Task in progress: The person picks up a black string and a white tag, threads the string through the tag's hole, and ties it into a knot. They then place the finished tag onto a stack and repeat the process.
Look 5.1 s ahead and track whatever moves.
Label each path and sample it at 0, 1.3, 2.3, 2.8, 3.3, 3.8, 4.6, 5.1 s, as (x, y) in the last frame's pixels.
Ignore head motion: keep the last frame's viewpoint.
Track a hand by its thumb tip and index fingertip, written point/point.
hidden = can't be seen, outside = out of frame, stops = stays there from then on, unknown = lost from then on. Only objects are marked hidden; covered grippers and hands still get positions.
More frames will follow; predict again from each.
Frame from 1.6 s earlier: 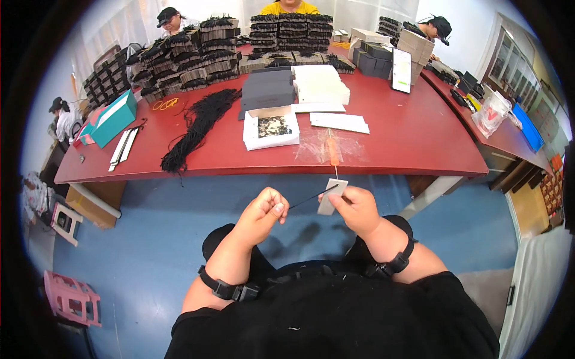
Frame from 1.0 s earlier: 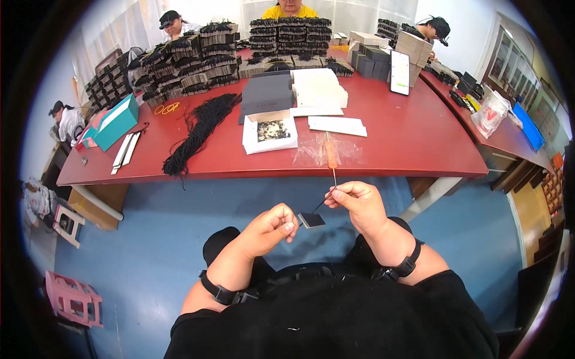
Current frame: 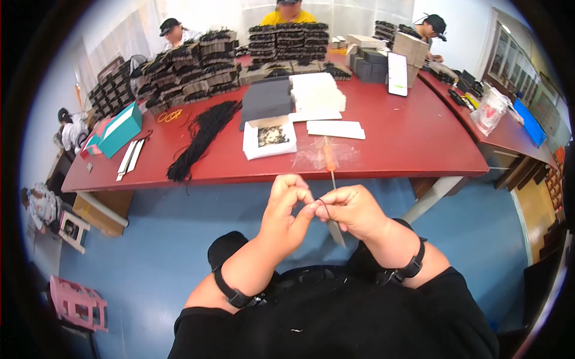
white and black tag pair: (336, 232) (133, 121) (131, 157) stops
black string: (323, 206) (143, 122) (146, 132) stops
left hand: (316, 205)/(308, 204) (143, 131)/(129, 127) (260, 142)/(258, 135) (269, 148)/(268, 144) (261, 140)/(260, 138) (239, 116)/(245, 113) (242, 126)/(240, 123) (232, 137)/(236, 126)
right hand: (318, 209)/(310, 206) (376, 145)/(371, 148) (379, 142)/(373, 143) (343, 142)/(347, 130) (351, 141)/(356, 129) stops

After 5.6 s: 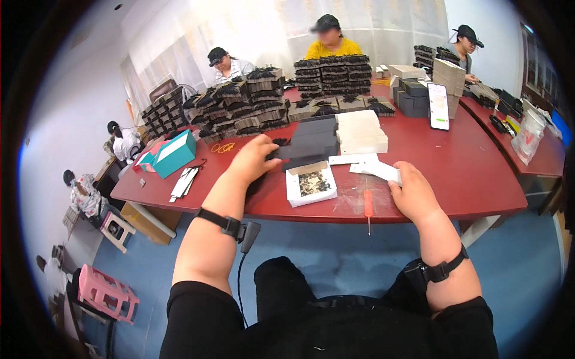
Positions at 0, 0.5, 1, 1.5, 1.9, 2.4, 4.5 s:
white paper tag: (381, 171) (408, 162) (428, 240) (382, 250) (352, 246) stops
black paper tag: (296, 153) (387, 242) (390, 248) (360, 231) (360, 224) stops
left hand: (277, 161)/(277, 146) (345, 238)/(346, 234) (365, 228)/(367, 224) (352, 218)/(355, 212) (323, 238)/(325, 232) (236, 232)/(237, 227) (339, 229)/(342, 215)
right hand: (394, 182)/(397, 167) (409, 177)/(412, 164) (436, 239)/(444, 219) (391, 251)/(397, 235) (383, 245)/(388, 231) (417, 228)/(415, 223) (360, 235)/(362, 235)

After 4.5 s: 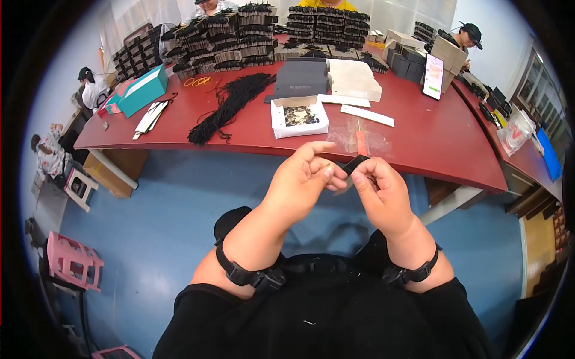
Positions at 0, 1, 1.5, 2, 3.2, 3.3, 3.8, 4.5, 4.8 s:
black string: (349, 182) (351, 171) (361, 182) (358, 214) (358, 216) (366, 213) (378, 213) (348, 166) (346, 135)
left hand: (332, 167)/(336, 153) (335, 166)/(328, 159) (340, 176)/(329, 168) (343, 176)/(333, 167) (354, 179)/(355, 172) (353, 180)/(352, 173) (346, 182)/(341, 168) (341, 172)/(339, 173) (338, 134)/(338, 134)
right hand: (355, 176)/(357, 177) (350, 177)/(354, 174) (351, 178)/(355, 175) (353, 171)/(351, 165) (372, 171)/(365, 172) (366, 174)/(361, 175) (361, 183)/(358, 185) (358, 173)/(361, 166) (348, 149)/(337, 144)

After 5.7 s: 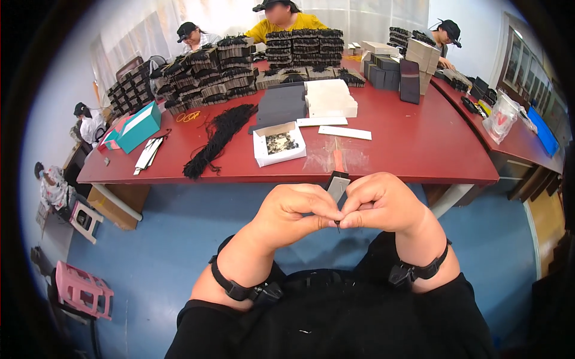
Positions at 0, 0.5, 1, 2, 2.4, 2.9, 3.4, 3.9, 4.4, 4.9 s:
white paper tag: (337, 189) (337, 189) (337, 189) (341, 192) (341, 191) (340, 192) (321, 216) (325, 232) (322, 236) (328, 221)
black paper tag: (340, 175) (340, 175) (340, 175) (336, 177) (340, 174) (332, 191) (320, 220) (329, 233) hidden hidden
black string: (339, 224) (333, 189) (330, 196) (283, 213) (343, 198) (330, 190) (327, 207) (321, 213) (328, 213) (332, 206)
left hand: (333, 227)/(340, 217) (329, 195)/(325, 190) (330, 205)/(324, 197) (272, 207)/(268, 208) (322, 179)/(320, 180) (288, 171)/(287, 172) (285, 217)/(283, 217) (289, 224)/(288, 224) (315, 207)/(313, 207) (325, 211)/(322, 209)
right hand: (344, 221)/(345, 215) (340, 185)/(336, 185) (337, 193)/(332, 193) (350, 194)/(359, 186) (355, 189)/(341, 191) (355, 183)/(333, 186) (331, 218)/(329, 210) (343, 197)/(339, 197) (339, 202)/(328, 197) (341, 208)/(322, 206)

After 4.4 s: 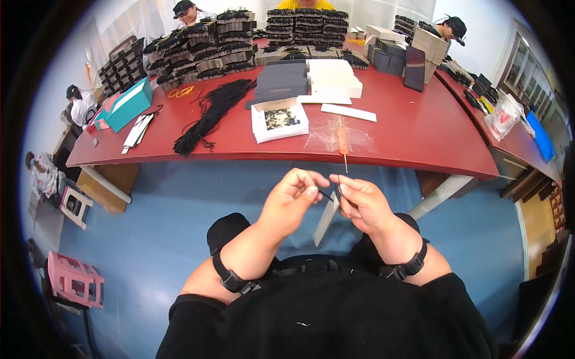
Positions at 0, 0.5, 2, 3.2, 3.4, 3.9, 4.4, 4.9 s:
white paper tag: (325, 220) (335, 203) (164, 98) (145, 129) stops
white paper tag: (349, 112) (349, 112) (349, 112) (382, 101) (392, 112) (377, 190) (369, 193) (348, 176)
black paper tag: hidden hidden hidden (342, 150) (375, 175) (366, 179) (367, 174) (329, 174)
left hand: (317, 188)/(314, 188) (328, 192)/(324, 191) (163, 110)/(151, 99) (299, 153)/(301, 143) (341, 174)/(344, 164) (344, 168)/(352, 163) (339, 165)/(344, 161) (289, 175)/(288, 168)
right hand: (342, 184)/(330, 178) (345, 191)/(325, 187) (376, 138)/(378, 108) (386, 118)/(386, 111) (399, 125)/(396, 119) (387, 201)/(389, 195) (379, 199)/(381, 195) (352, 187)/(353, 186)

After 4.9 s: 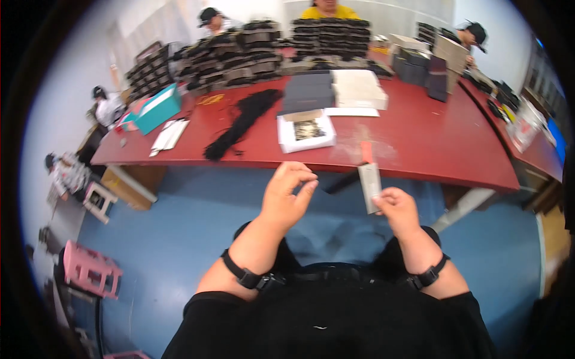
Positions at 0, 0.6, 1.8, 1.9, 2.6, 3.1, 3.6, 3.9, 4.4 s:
black string: hidden (238, 152) (361, 157) (399, 197) (383, 133) (397, 193) (394, 192) (386, 189) (378, 196)
left hand: (314, 185)/(313, 178) (244, 163)/(241, 156) (319, 155)/(319, 151) (289, 125)/(287, 123) (274, 122)/(278, 120) (280, 119)/(281, 114) (278, 109)/(283, 100) (283, 118)/(290, 109) (299, 116)/(287, 115)
right hand: (375, 198)/(376, 197) (389, 201)/(387, 204) (372, 164)/(369, 166) (386, 139)/(381, 141) (385, 141)/(382, 143) (379, 146)/(376, 148) (379, 147)/(377, 149) (349, 139)/(341, 133) (341, 144)/(343, 143)

